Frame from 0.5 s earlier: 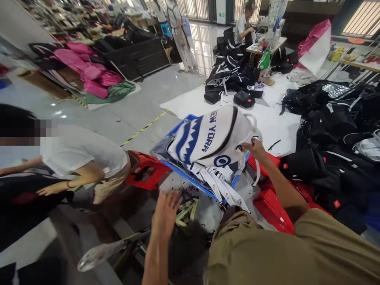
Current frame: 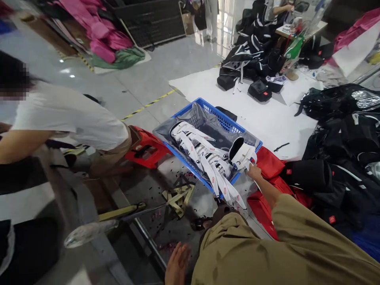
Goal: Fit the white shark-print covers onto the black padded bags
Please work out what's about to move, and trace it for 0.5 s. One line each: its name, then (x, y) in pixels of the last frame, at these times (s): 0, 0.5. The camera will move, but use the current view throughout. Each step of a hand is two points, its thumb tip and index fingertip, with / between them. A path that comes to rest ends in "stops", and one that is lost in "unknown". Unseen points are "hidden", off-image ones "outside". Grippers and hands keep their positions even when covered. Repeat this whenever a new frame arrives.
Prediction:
left hand: (180, 247)/(181, 243) (193, 244)/(192, 240)

